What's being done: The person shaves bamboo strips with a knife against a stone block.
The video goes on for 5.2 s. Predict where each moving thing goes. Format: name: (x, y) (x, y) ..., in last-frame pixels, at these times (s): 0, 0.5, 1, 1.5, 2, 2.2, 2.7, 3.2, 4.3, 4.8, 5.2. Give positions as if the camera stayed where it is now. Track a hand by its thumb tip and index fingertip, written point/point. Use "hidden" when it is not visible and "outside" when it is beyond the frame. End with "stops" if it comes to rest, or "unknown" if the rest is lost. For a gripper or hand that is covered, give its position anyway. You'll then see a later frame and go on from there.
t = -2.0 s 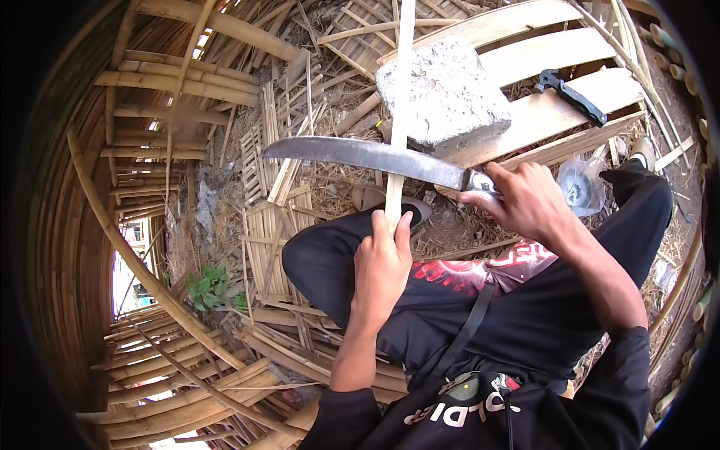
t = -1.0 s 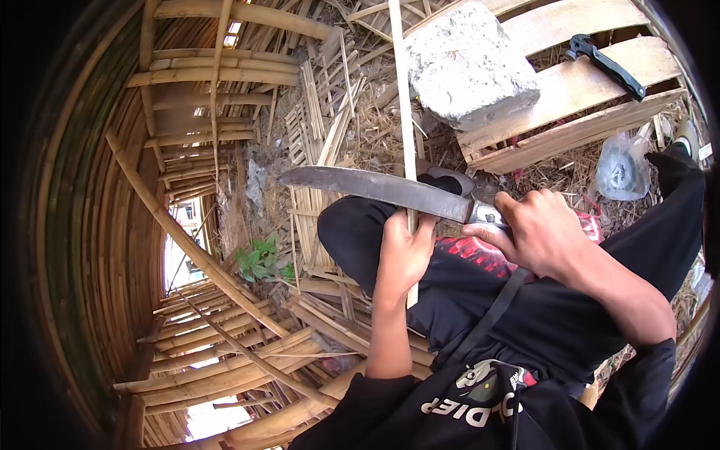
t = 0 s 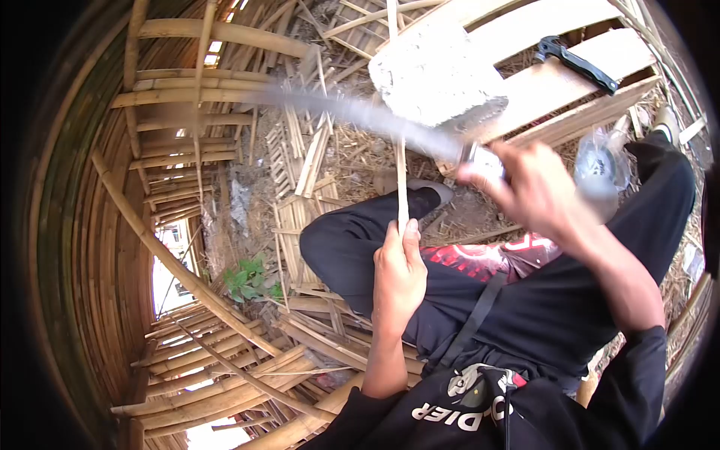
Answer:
large curved knife: (394, 126) (415, 60) (419, 34) (478, 25) (422, 110) (425, 106) (433, 106) (439, 109) (73, 187) (49, 154) (110, 156)
flat bamboo strip: (401, 163) (414, 159) (419, 150) (408, 165) (416, 149) (422, 151) (431, 159) (374, 186) (61, 190) hidden (63, 124)
left hand: (414, 225)/(414, 240) (421, 247)/(431, 270) (416, 273)/(427, 290) (403, 264)/(427, 286) (436, 213)/(428, 218) (441, 241)/(428, 233) (456, 313)/(418, 256) (369, 303)/(347, 276) unknown
right hand: (463, 173)/(504, 173) (476, 118)/(511, 135) (491, 96)/(529, 113) (509, 85)/(529, 134) (465, 156)/(495, 170) (471, 151)/(503, 182) (470, 140)/(503, 188) (475, 135)/(507, 181) (223, 439)/(321, 412) (209, 410)/(325, 391) (270, 353)/(358, 336)

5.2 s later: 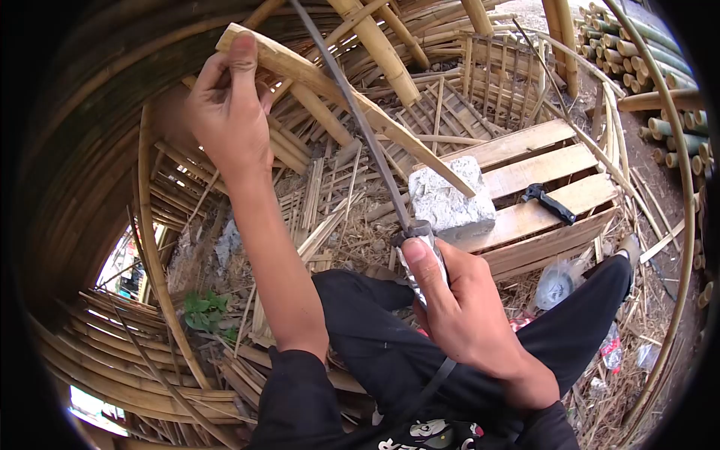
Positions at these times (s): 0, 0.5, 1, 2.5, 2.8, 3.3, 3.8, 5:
large curved knife: (371, 141) (434, 169) (476, 196) (400, 209) (386, 226) (408, 212) (412, 222) (462, 212)
flat bamboo strip: (354, 101) (358, 132) (351, 150) (347, 217) (344, 217) (360, 222) (360, 224) (353, 223)
left hand: (248, 39)/(258, 52) (228, 78)/(234, 76) (203, 102)/(218, 87) (188, 239)/(228, 237) (187, 241)/(227, 242) (184, 246)/(221, 250) (175, 246)/(218, 250) (170, 258)/(208, 259)
right hand: (411, 242)/(420, 274) (445, 231)/(450, 275) (479, 233)/(476, 272) (411, 273)/(425, 287) (413, 273)/(425, 287) (436, 263)/(445, 281) (434, 266)/(448, 280) (466, 245)/(468, 274)

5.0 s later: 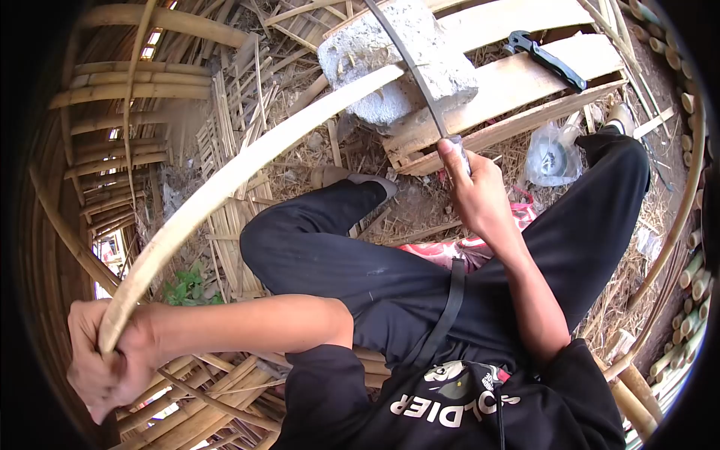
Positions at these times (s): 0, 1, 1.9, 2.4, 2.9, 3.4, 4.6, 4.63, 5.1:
large curved knife: (422, 84) (381, 94) (424, 82) (421, 87) (429, 115) (345, 137) (406, 35) (404, 26) outside
flat bamboo strip: (242, 169) (237, 202) (287, 228) (282, 239) (279, 222) (249, 210) (166, 212) (164, 214) (215, 165)
right hand: (445, 141)/(453, 184) (406, 162)/(428, 200) (440, 143)/(456, 178) (444, 150)/(461, 204) (440, 167)/(458, 212) (413, 208)/(434, 237) (477, 91)/(511, 130) (484, 81)/(516, 121) (542, 63)/(538, 99)

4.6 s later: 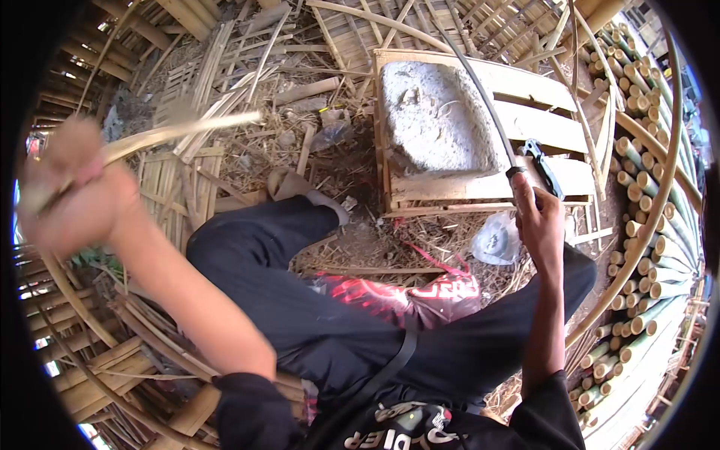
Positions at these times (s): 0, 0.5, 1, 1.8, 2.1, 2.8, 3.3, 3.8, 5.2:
large curved knife: (484, 101) (543, 116) (526, 119) (534, 125) (589, 138) (511, 126) (487, 127) stops
flat bamboo strip: (152, 137) (234, 112) (356, 117) hidden hidden hidden hidden hidden (356, 42)
pale gray stone block: (439, 118) (439, 118) (439, 118) (497, 113) (502, 112) (470, 106) (432, 113) stops
right hand: (521, 178)/(523, 214) (554, 179)/(536, 202) (528, 188)/(516, 220) (539, 180)/(531, 215) (582, 192)/(560, 220) (521, 202)/(509, 216) (512, 202)/(504, 226) (501, 206)/(507, 218) (530, 147)/(594, 121)

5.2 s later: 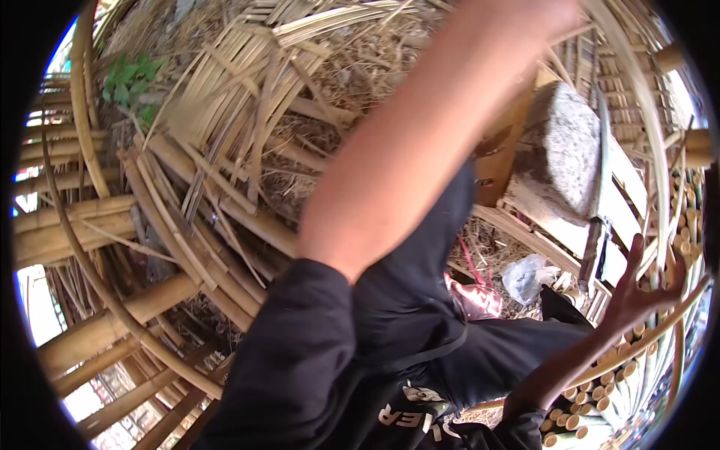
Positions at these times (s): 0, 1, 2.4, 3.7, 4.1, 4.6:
flat bamboo strip: (647, 112) (658, 319) (643, 353) (616, 227) (618, 231) (620, 235)
flat bamboo strip: hidden (361, 157) (351, 158) (452, 139) (539, 200) (508, 163)
right hand: (640, 237)/(679, 250) (646, 329)/(644, 320) (627, 374)/(618, 364) (623, 246)/(617, 254) (625, 248)/(620, 257) (626, 253)/(620, 258)

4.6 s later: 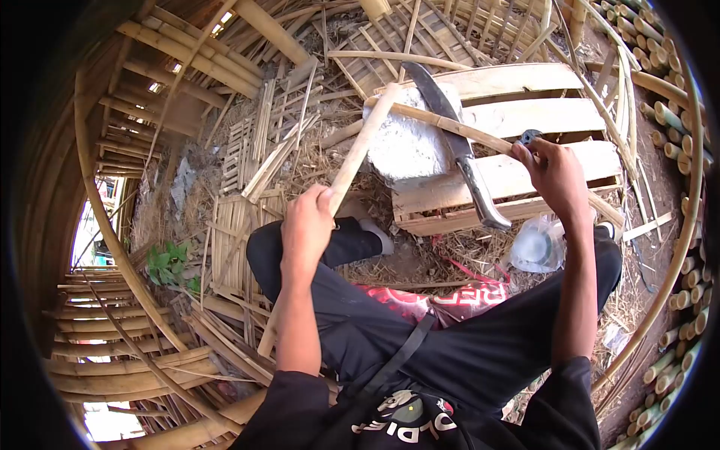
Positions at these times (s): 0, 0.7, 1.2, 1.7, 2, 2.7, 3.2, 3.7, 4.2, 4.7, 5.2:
flat bamboo strip: (497, 144) (498, 177) (508, 166) (508, 168) (510, 166) (501, 162) (465, 197) (471, 212) (468, 201) (460, 202) (459, 203)
flat bamboo strip: (332, 202) (332, 216) (339, 216) (337, 224) (343, 204) (330, 229) (313, 232) (336, 207) stops
left hand: (328, 190)/(326, 193) (329, 209)/(326, 216) (334, 209)/(338, 231) (335, 212)/(334, 228) (345, 186)/(330, 177) (381, 144)/(379, 118) (379, 145)/(386, 118) (169, 247)/(142, 194) (251, 211)/(220, 155) (333, 155)/(285, 87) (476, 171)/(471, 140)
right hand: (519, 149)/(530, 157) (513, 182)/(524, 185) (529, 175)/(536, 185) (531, 177)/(543, 185) (532, 177)/(543, 183) (530, 183)/(543, 190) (495, 239)/(505, 241) (495, 253)/(500, 256) (500, 262)/(500, 245) (477, 243)/(480, 205) (459, 228)/(464, 198)

